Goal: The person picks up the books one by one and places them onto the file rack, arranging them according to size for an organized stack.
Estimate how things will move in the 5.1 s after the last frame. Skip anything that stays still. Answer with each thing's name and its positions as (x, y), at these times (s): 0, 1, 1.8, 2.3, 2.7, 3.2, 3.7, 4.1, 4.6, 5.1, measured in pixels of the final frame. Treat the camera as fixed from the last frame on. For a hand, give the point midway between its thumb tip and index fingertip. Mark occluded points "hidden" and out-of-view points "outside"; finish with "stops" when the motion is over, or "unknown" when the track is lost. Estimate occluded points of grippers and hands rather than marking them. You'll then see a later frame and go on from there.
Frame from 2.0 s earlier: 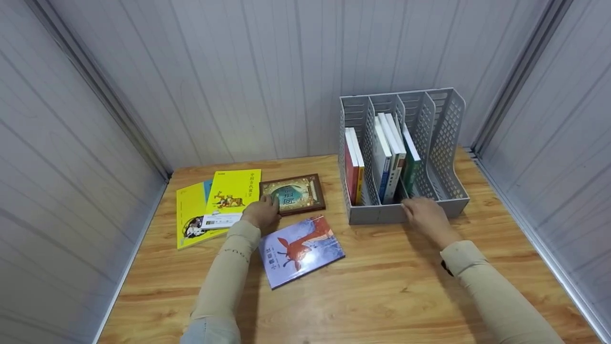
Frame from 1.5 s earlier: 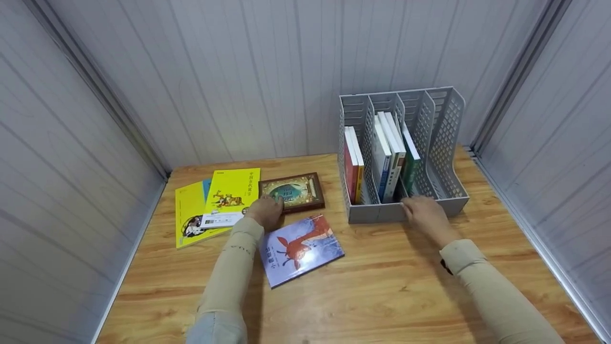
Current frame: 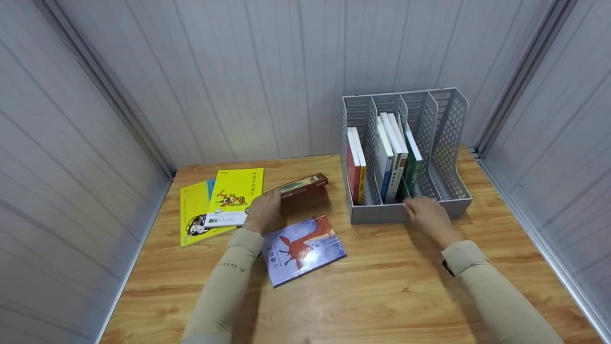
brown book with gold and teal cover: (299, 189) (294, 177) (300, 169) (306, 167) (316, 169) (337, 173) (361, 178) (369, 178) (384, 160) (409, 131)
left hand: (280, 205) (270, 192) (272, 184) (277, 180) (285, 177) (307, 178) (328, 180) (336, 181) (320, 169) (326, 191)
right hand: (401, 205) (401, 203) (404, 195) (395, 180) (374, 180) (351, 183) (351, 177) (357, 175) (382, 162) (419, 135)

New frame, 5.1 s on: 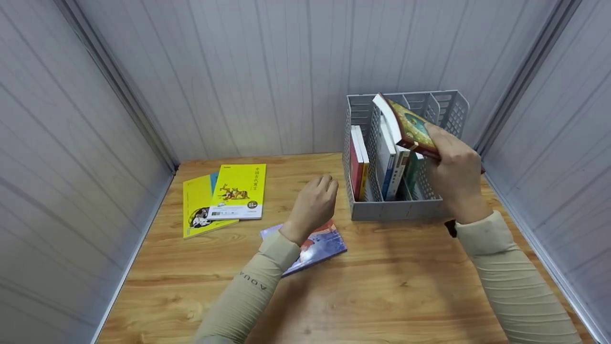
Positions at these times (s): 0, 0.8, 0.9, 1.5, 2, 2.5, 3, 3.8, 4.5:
brown book with gold and teal cover: (412, 129) (457, 116) (456, 119) (445, 126) (439, 133) (437, 143) (427, 149) (424, 153) (421, 157)
left hand: (330, 186) (355, 206) stops
right hand: (423, 133) (451, 136) (450, 135) (442, 137) (435, 140) (429, 151) (421, 162) unknown

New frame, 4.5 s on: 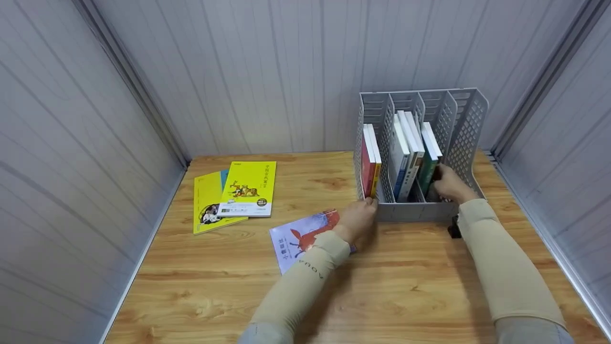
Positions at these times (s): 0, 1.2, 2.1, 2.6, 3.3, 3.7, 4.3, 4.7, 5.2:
left hand: (370, 204) (368, 205) (327, 210) (306, 219) (296, 236) (296, 237) (295, 235) (296, 234) (295, 230)
right hand: (431, 172) (431, 176) (429, 191) (422, 199) (417, 207) stops

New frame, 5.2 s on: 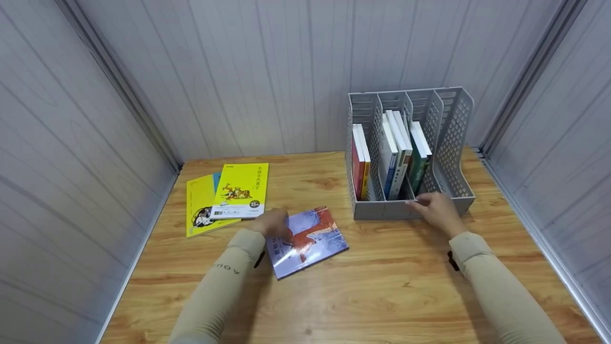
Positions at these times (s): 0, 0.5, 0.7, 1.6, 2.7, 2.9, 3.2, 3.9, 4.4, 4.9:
lavender book with red deer cover: (306, 241) (306, 240) (305, 239) (300, 225) (296, 191) (296, 189) (300, 186) (309, 177) (322, 175) (338, 176)
left hand: (288, 231) (287, 225) (287, 225) (283, 214) (277, 190) (278, 190) (281, 188) (291, 183) (303, 179) (318, 181)
right hand: (406, 203) (406, 202) (406, 203) (407, 204) (406, 204) (407, 205) (406, 204) (404, 188) (387, 177) (372, 179)

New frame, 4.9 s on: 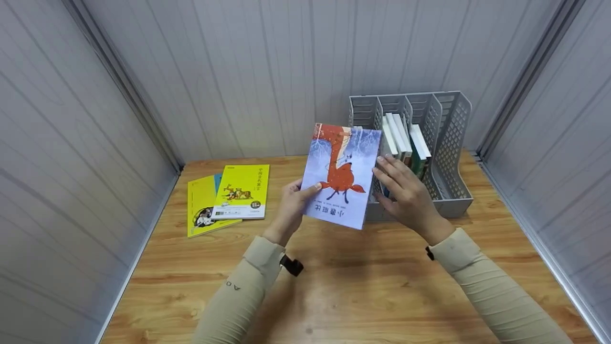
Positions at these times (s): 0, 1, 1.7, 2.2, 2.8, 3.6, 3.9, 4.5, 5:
lavender book with red deer cover: (341, 175) (363, 187) (365, 191) (379, 175) (403, 155) (429, 143) (438, 140) (448, 132) (445, 133)
left hand: (320, 181) (338, 190) (342, 189) (332, 178) (334, 182) (342, 194) (348, 197) (360, 205) (362, 207)
right hand: (373, 179) (359, 191) (362, 192) (379, 174) (406, 156) (432, 142) (440, 138) (443, 145) (440, 151)

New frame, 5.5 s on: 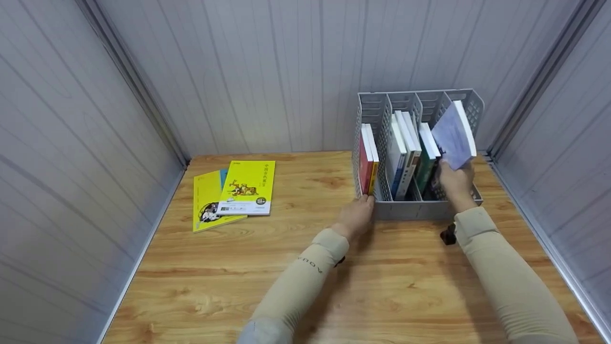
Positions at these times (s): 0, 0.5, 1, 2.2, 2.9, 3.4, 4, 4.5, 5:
lavender book with red deer cover: (454, 137) (452, 142) (446, 150) (439, 156) stops
left hand: (367, 204) (368, 203) (369, 204) (369, 203) (367, 204) (366, 204) (337, 200) (298, 200) (269, 200)
right hand: (449, 153) (443, 155) (436, 167) (431, 173) (432, 173) (435, 173) (420, 180) (402, 190) (393, 199)

